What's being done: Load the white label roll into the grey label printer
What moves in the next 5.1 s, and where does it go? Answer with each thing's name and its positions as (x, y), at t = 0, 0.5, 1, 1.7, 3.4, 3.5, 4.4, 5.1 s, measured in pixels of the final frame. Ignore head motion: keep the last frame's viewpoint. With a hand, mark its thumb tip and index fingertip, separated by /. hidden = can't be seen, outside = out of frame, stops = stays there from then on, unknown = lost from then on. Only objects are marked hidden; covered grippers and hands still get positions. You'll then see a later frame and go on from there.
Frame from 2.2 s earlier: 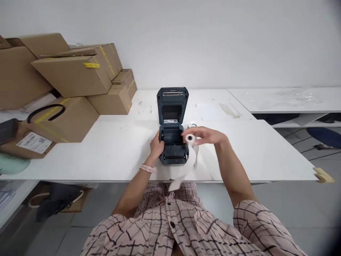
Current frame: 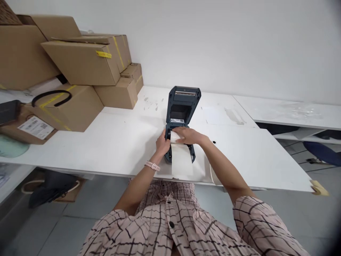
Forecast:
grey label printer: (180, 124) (180, 124) (180, 124) (179, 126) (181, 140) (181, 140) (180, 141) (181, 129)
left hand: (168, 140)/(165, 128) (167, 140)/(166, 127) (168, 139)/(167, 127) (178, 157)/(165, 142) unknown
right hand: (176, 142)/(171, 132) (172, 161)/(172, 151) (173, 160)/(171, 152) (203, 83)/(192, 85) (191, 149)/(197, 137) (189, 151)/(194, 137) (198, 155)/(199, 145) (201, 118)/(207, 103)

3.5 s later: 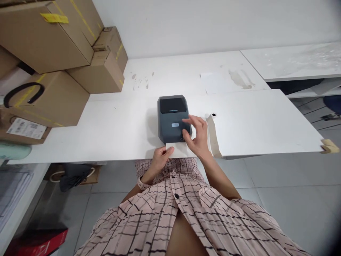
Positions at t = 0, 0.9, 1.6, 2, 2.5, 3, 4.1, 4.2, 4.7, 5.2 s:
grey label printer: (174, 119) (173, 121) (172, 107) (172, 103) stops
small white paper roll: (213, 117) (213, 117) (213, 117) (213, 117) (213, 117) (213, 117) (213, 112) (189, 110) (170, 120) (171, 121)
large white label roll: (172, 116) (172, 116) (172, 116) (172, 116) (171, 115) (205, 98) (196, 106) stops
right hand: (183, 130)/(187, 114) (194, 133)/(195, 122) (193, 89)/(200, 67) (176, 80)/(184, 54) (171, 123)/(160, 104) (203, 107)/(201, 75) (205, 117)/(200, 110) (187, 119)/(182, 112) (173, 123)/(168, 119) (174, 137)/(169, 132)

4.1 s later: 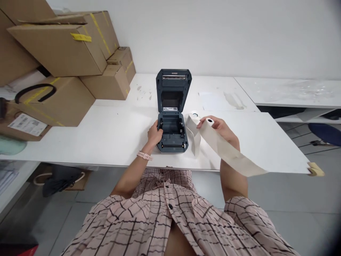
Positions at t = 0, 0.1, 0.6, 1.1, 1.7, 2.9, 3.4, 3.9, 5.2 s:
grey label printer: (173, 113) (173, 113) (173, 113) (173, 113) (173, 113) (172, 130) (172, 113) stops
small white paper roll: (208, 125) (187, 122) (169, 129) stops
left hand: (161, 130)/(161, 119) (161, 130)/(161, 119) (162, 130)/(162, 119) (166, 128)/(161, 118) (167, 127)/(161, 118) (167, 136)/(160, 126) (172, 158)/(169, 165) (174, 157)/(169, 166) (165, 129)/(159, 117)
right hand: (201, 129)/(196, 123) (184, 130)/(180, 123) (171, 132)/(167, 129) (172, 145)/(167, 140) (178, 137)/(173, 133) (183, 137)/(177, 133) (183, 139)/(174, 133) (174, 142)/(171, 137) (179, 106)/(176, 96)

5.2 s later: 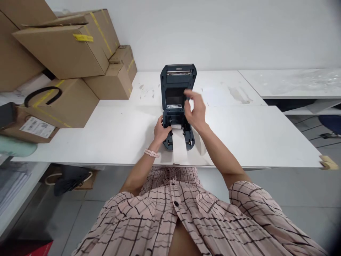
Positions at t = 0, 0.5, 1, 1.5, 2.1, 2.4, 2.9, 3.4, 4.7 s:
small white paper roll: (176, 128) (174, 128) (234, 133) (217, 126) stops
large white label roll: (200, 114) (200, 114) (200, 114) (200, 114) (200, 114) (185, 112) (175, 122) stops
right hand: (185, 102)/(182, 92) (174, 128)/(169, 128) (231, 136)/(230, 129) (219, 129)/(217, 120) (199, 116)/(198, 108) (185, 119)/(181, 106) (176, 130)/(171, 120) (173, 129)/(169, 118) (174, 148)/(170, 138)

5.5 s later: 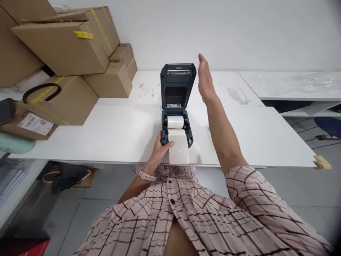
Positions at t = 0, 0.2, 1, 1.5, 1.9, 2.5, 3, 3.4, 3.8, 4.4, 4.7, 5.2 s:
grey label printer: (176, 110) (177, 110) (177, 125) (177, 125) (177, 125) (177, 125) (178, 126) (178, 125) (178, 114) (177, 109) stops
large white label roll: (175, 122) (175, 122) (175, 122) (175, 122) (175, 122) (175, 122) (175, 122) (175, 122) (175, 122) (175, 122) (175, 121) (206, 110)
left hand: (175, 140)/(165, 128) (175, 143)/(162, 131) (172, 133)/(166, 124) (167, 144)/(163, 139) (179, 150)/(172, 158) (162, 140)/(161, 136) (164, 141)/(160, 131) (158, 135)/(161, 124) (169, 123)/(163, 111) (167, 126)/(164, 113) stops
right hand: (201, 66)/(193, 59) (202, 62)/(186, 61) (186, 134)/(194, 123) (187, 134)/(193, 123) (187, 133)/(192, 123) (178, 138)/(178, 126) (194, 139)/(196, 129) (203, 132)/(199, 121) (191, 99)/(208, 80) (173, 113)/(173, 93) (172, 127)/(164, 110) (203, 117)/(204, 91)

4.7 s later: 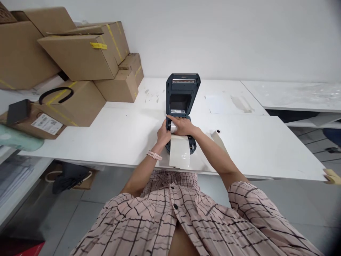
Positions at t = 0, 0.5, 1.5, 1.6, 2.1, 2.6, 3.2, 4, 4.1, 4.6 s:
small white paper roll: (217, 134) (217, 134) (217, 131) (215, 127) (178, 131) stops
large white label roll: (178, 127) (209, 118) (202, 123) stops
right hand: (175, 133)/(168, 116) (206, 125)/(207, 99) (218, 133)/(213, 127) (212, 131)/(205, 123) (178, 132)/(174, 127) (180, 142)/(175, 139) (176, 149)/(169, 144) (173, 154)/(169, 145) stops

